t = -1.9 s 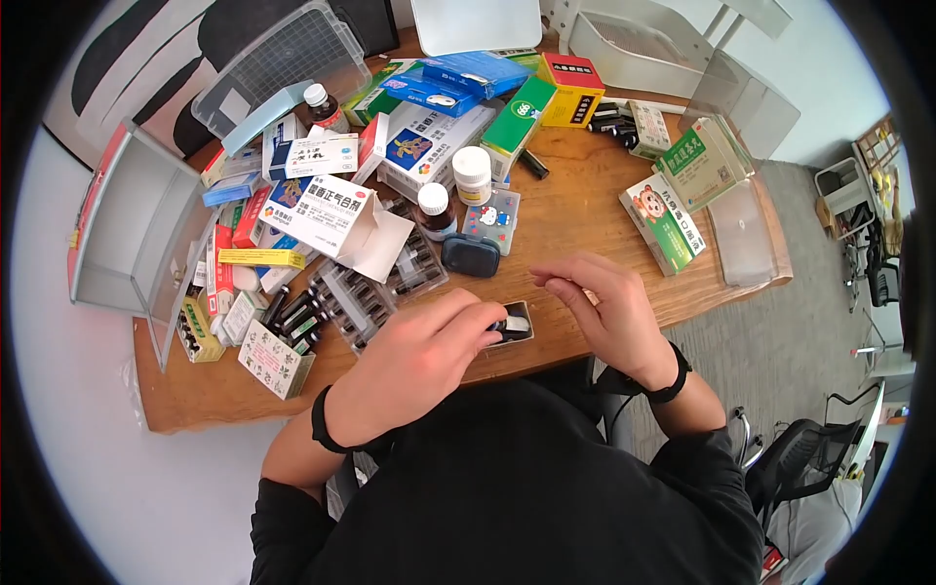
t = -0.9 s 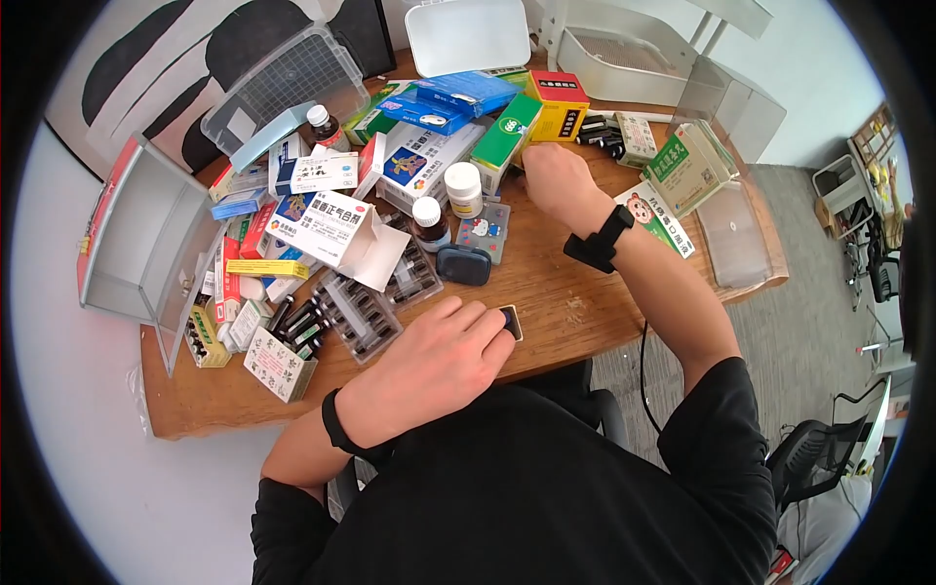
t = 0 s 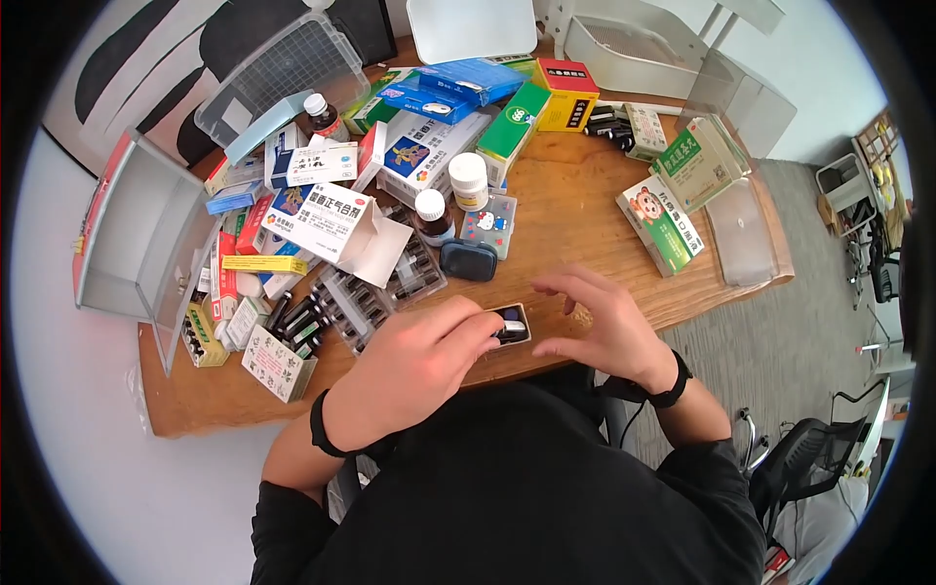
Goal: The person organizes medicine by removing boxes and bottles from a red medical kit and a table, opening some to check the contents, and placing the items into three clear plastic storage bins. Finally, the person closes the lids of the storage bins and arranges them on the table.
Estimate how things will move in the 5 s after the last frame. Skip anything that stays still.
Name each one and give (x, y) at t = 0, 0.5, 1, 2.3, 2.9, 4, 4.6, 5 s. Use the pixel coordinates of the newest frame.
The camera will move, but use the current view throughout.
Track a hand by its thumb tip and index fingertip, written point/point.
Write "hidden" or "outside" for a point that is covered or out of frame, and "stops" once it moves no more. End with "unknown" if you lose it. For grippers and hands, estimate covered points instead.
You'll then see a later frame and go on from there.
open medicine carton of blue-capped vials: (500, 326) (504, 328) (503, 329) (683, 206) (688, 197) hidden hidden (681, 198)
left hand: (487, 347)/(495, 324) (500, 360)/(520, 336) (496, 369)/(510, 337) (450, 361)/(450, 337) (453, 376)/(451, 356) (443, 377)/(438, 363) stops
right hand: (537, 349)/(535, 287) (520, 350)/(512, 301) (514, 352)/(509, 307) (689, 233)/(706, 222) (650, 201)/(670, 172) (616, 150)/(633, 132) (631, 139)/(635, 123) (634, 131)/(646, 115)

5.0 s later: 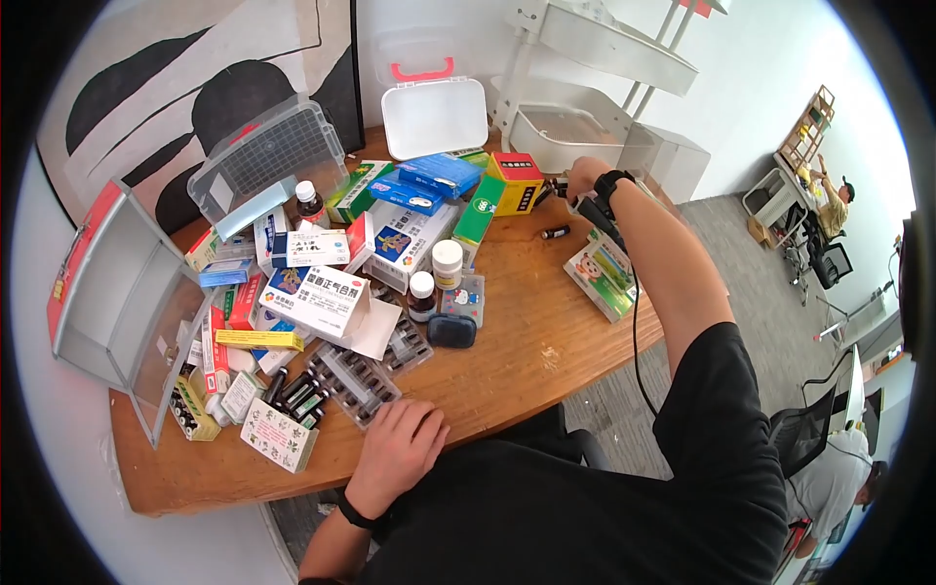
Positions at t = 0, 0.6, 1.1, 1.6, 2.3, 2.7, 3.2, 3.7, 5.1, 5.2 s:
white leaf-patterned vial carton: hidden (575, 175) (575, 186) (538, 278) (523, 340) (524, 340) (527, 338) (493, 389) (468, 391) (473, 390)
left hand: (443, 430)/(439, 417) (443, 431)/(438, 415) (443, 429)/(439, 413) (444, 429)/(441, 413) (507, 441)/(523, 401) (509, 432)/(523, 383) (504, 423)/(517, 381) (477, 414)/(476, 371) (466, 413)/(451, 369) (465, 412)/(447, 368)
right hand: (571, 205)/(581, 190) (575, 198)/(573, 166) (578, 211)/(569, 173) (553, 302)/(512, 262) (544, 375)/(524, 309) (545, 372)/(528, 310) (546, 366)/(531, 311) (519, 392)/(494, 364) (506, 412)/(480, 380) (510, 410)/(482, 374)

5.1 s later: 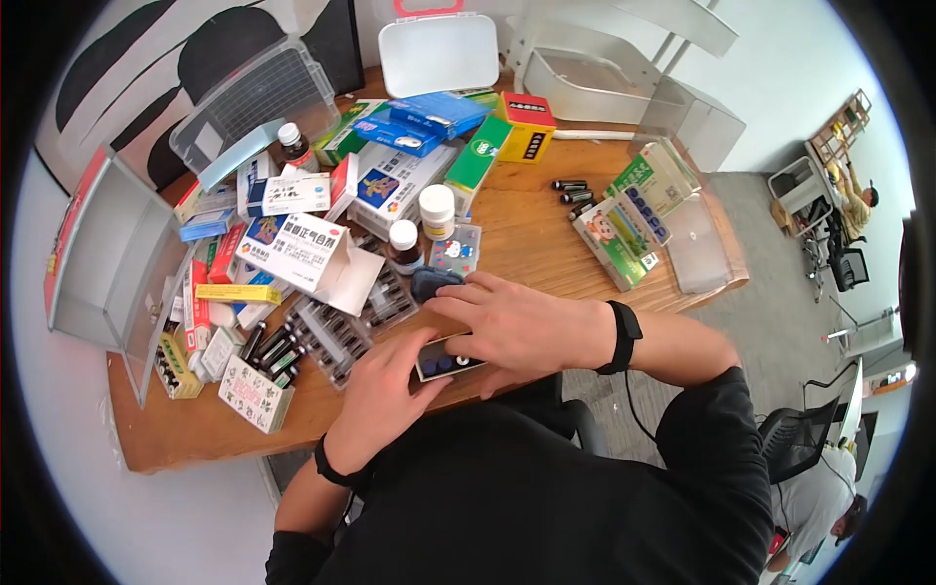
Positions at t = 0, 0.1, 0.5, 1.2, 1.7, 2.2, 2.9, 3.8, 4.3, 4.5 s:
bunch of dark blue-capped vials: (572, 192) (572, 192) (564, 183) (552, 172) (511, 246) (432, 347) (473, 330) (433, 347) (436, 351) hidden
left hand: (447, 382)/(432, 333) (446, 380)/(428, 330) (437, 382)/(422, 334) (435, 380)/(422, 335) (434, 380)/(422, 333) (434, 381)/(419, 339) (436, 378)/(414, 334) (431, 383)/(425, 353) stops
right hand: (490, 385)/(464, 346) (492, 386)/(464, 342) (560, 187)/(558, 183) (559, 185)/(557, 182) (498, 266)/(502, 244) (430, 367)/(420, 345) (458, 353)/(437, 332) (452, 357)/(434, 340) (457, 361)/(442, 343) (464, 362)/(447, 344)

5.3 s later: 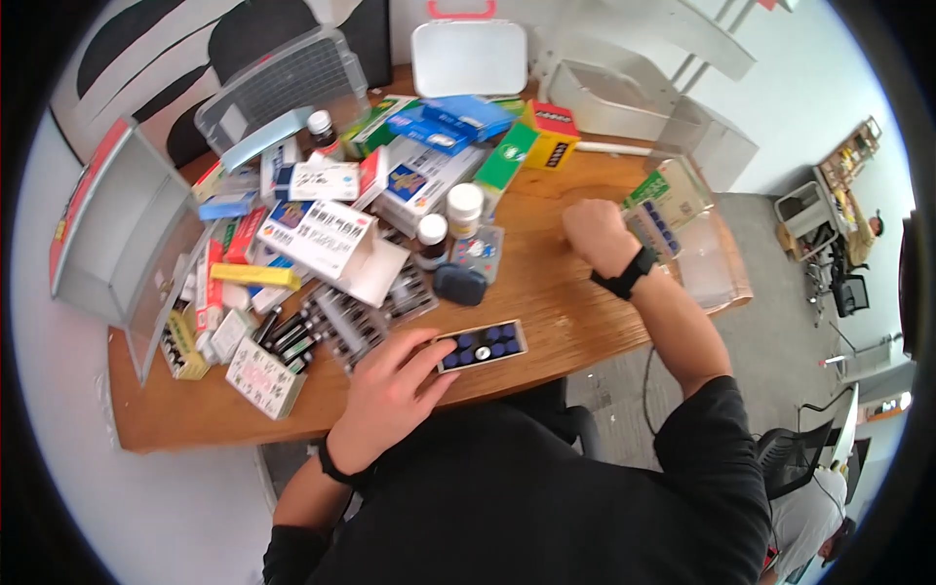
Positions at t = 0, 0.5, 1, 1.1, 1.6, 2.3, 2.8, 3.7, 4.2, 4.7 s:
white leaf-patterned vial carton: (480, 345) (479, 344) (470, 347) (475, 348) (516, 322) (645, 243) (633, 246) (621, 251) stops
white leaf-patterned vial carton: (265, 379) (265, 379) (265, 379) (265, 379) (265, 379) (265, 379) (265, 379) (265, 379) (263, 391) (257, 400)
small dark medicine vial: (571, 223) (545, 227) (488, 337) (483, 333) (525, 310) hidden hidden hidden hidden hidden
left hand: (451, 374)/(450, 345) (456, 378)/(468, 342) (454, 376)/(462, 344) (454, 376)/(462, 345) (443, 371)/(440, 323) (442, 375)/(436, 333) (413, 388)/(398, 371) (300, 410)/(250, 397) (294, 417)/(224, 379) (281, 432)/(217, 384)
right hand: (579, 233)/(580, 234) (546, 242)/(547, 231) (491, 356)/(481, 321) (491, 363)/(481, 315) (533, 344)/(537, 305) (649, 259)/(665, 246) (632, 282)/(643, 270) (494, 363)/(513, 366) (314, 365)/(290, 352) (317, 357)/(307, 350)

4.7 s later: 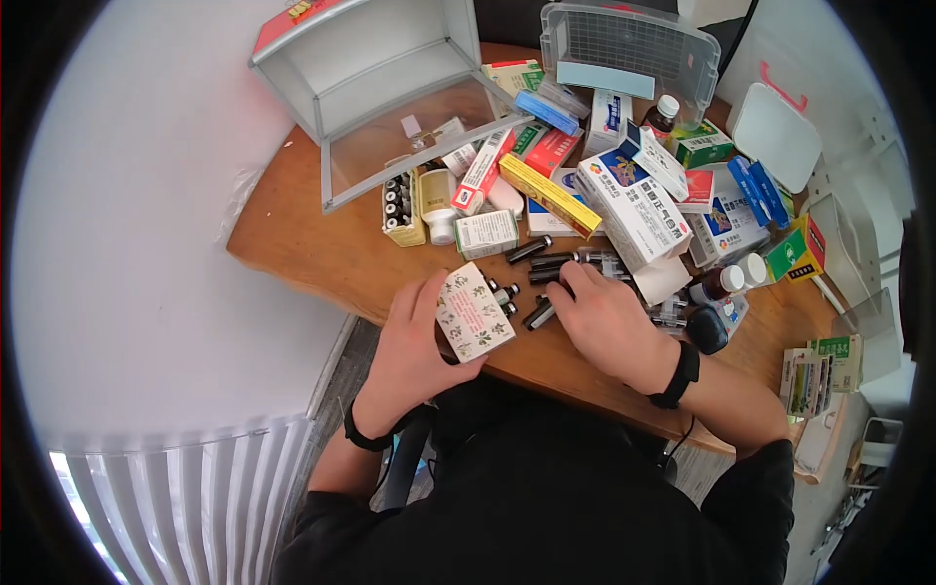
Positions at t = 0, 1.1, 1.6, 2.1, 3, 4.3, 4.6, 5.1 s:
white leaf-patterned vial carton: (474, 312) (474, 307) (489, 305) (490, 303) (494, 297) (518, 319) (497, 315) (496, 318)
dark vial with green-white label: (538, 314) (538, 314) (538, 314) (538, 314) (559, 314) (556, 305) (490, 324) (487, 325)
left hand: (475, 356)/(444, 271) (473, 354)/(445, 265) (484, 354)/(470, 263) (496, 347)/(485, 258) (519, 347)/(469, 252) (516, 344)/(493, 294) (519, 338)/(492, 292) (517, 336)/(491, 293)
right hand: (571, 313)/(568, 302) (579, 315)/(569, 291) (592, 311)/(589, 295) (598, 320)/(591, 296) (592, 324)/(585, 309) (572, 316)/(570, 287) (508, 332)/(506, 310) (507, 337)/(479, 312)

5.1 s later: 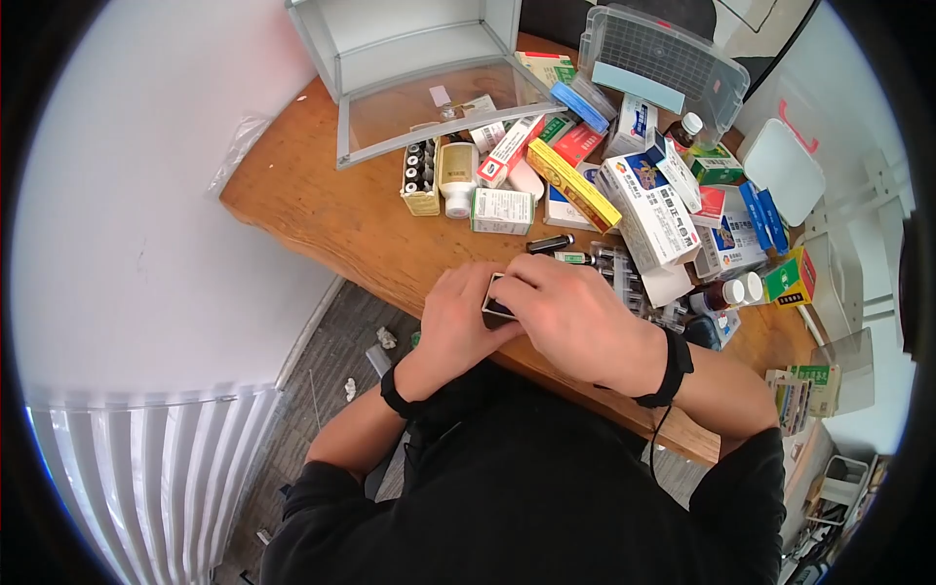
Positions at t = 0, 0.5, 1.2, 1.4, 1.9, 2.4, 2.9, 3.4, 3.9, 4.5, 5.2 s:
white leaf-patterned vial carton: (505, 300) (532, 303) (528, 302) (523, 303) (516, 300) (531, 302) (533, 302) (517, 301) (534, 304) stops
dark vial with green-white label: (519, 300) (505, 302) (501, 303) stops
dark vial with green-white label: (563, 274) (562, 273) (548, 305) (529, 303) (515, 304) (527, 311) (527, 311) (522, 311) stops
dark vial with green-white label: (572, 257) (572, 257) (572, 257) (570, 259) (565, 265) (561, 270) (561, 271) (522, 308) (539, 316) stops
dark vial with green-white label: (550, 244) (550, 244) (550, 244) (550, 244) (550, 244) (550, 244) (550, 244) (550, 244) (550, 244) (552, 271) (568, 310)
right hand: (524, 318)/(500, 288) (589, 289)/(588, 279) (577, 311)/(565, 281) (565, 320)/(547, 287) (546, 322)/(534, 296) (585, 284)/(583, 276) (577, 290)/(586, 268) (535, 324)/(544, 301) (570, 257)/(568, 243) (582, 271)/(578, 264) (591, 327)/(585, 301)

